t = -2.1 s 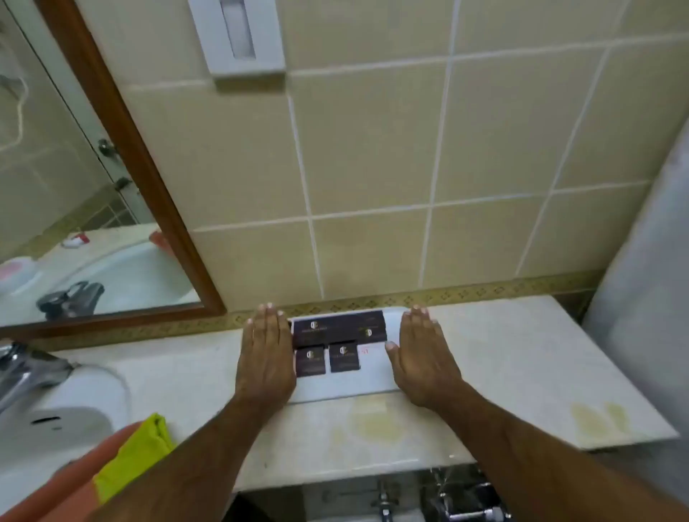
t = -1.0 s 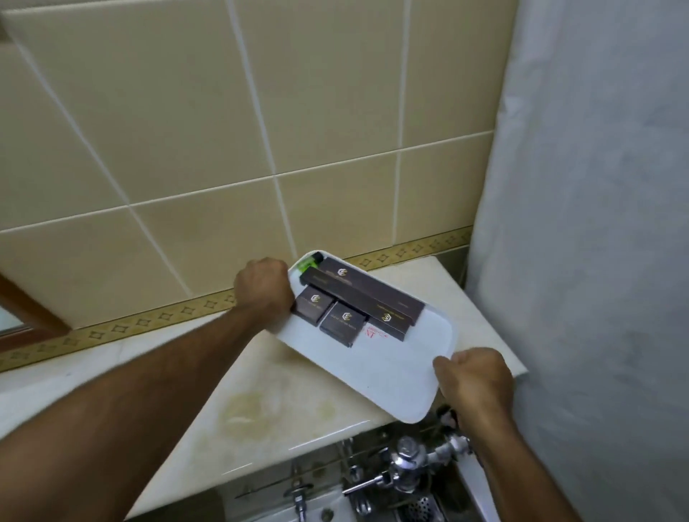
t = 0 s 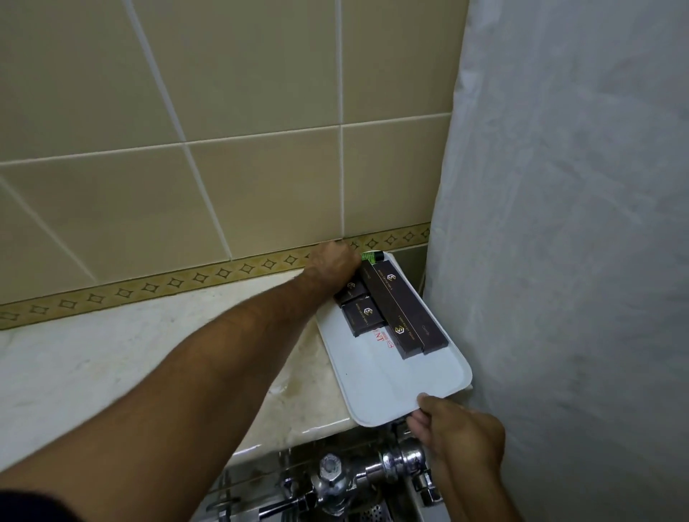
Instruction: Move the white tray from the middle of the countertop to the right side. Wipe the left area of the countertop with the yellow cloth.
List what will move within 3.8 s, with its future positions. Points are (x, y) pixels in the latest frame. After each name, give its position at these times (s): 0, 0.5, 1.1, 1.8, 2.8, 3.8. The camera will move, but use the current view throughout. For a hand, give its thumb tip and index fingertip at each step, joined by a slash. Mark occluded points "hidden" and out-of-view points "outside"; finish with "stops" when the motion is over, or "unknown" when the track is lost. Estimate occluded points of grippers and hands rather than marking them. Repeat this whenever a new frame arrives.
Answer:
white tray with toiletries: (390, 339) (359, 325) stops
yellow cloth: outside outside outside outside (15, 431) (192, 359)
left hand: (342, 266)/(339, 263) (178, 355)/(179, 357) outside outside outside outside
right hand: (413, 402)/(420, 413) (365, 385)/(375, 427) outside outside outside (130, 353)/(148, 321)

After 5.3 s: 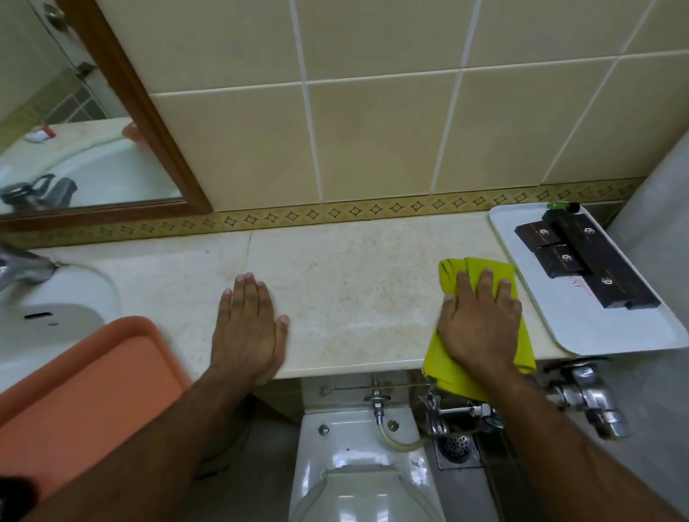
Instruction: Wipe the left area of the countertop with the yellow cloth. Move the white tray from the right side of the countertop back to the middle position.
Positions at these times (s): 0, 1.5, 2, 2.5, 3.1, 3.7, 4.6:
white tray with toiletries: (581, 278) (581, 278) (614, 272) (599, 280) (484, 251) (373, 258) (372, 258)
yellow cloth: (479, 325) (212, 351) (253, 314) (253, 314) (253, 314) (253, 314) (261, 326)
left hand: (283, 313)/(258, 280) (161, 349)/(130, 339) (501, 216)/(474, 210) (489, 220)/(490, 219) (365, 239)/(366, 246) (282, 273)/(274, 285) (278, 283)/(290, 284)
right hand: (452, 302)/(468, 278) (282, 354)/(279, 359) (605, 314)/(620, 333) (652, 344)/(641, 367) (590, 265)/(593, 289) (448, 233)/(453, 245) (305, 385)/(315, 298)

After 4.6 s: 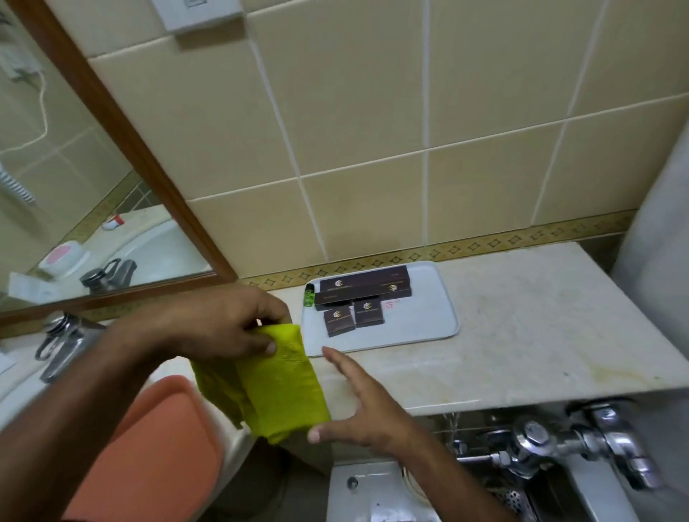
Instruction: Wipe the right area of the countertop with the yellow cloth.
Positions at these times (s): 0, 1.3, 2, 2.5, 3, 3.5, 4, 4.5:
yellow cloth: (267, 382) (537, 296) (560, 378) (371, 397) (267, 398) (255, 400) (247, 387) (174, 447)
left hand: (276, 347)/(285, 348) (454, 298)/(440, 281) (438, 296)/(421, 273) (190, 434)/(173, 423) (192, 430)/(174, 412) (195, 358)/(187, 354) (212, 340)/(201, 347) (145, 403)/(144, 396)
right hand: (307, 433)/(318, 353) (521, 284)/(511, 262) (530, 374)/(538, 346) (337, 413)/(345, 379) (221, 405)/(224, 374) (272, 421)/(303, 422) (271, 415)/(285, 425) (183, 466)/(191, 468)

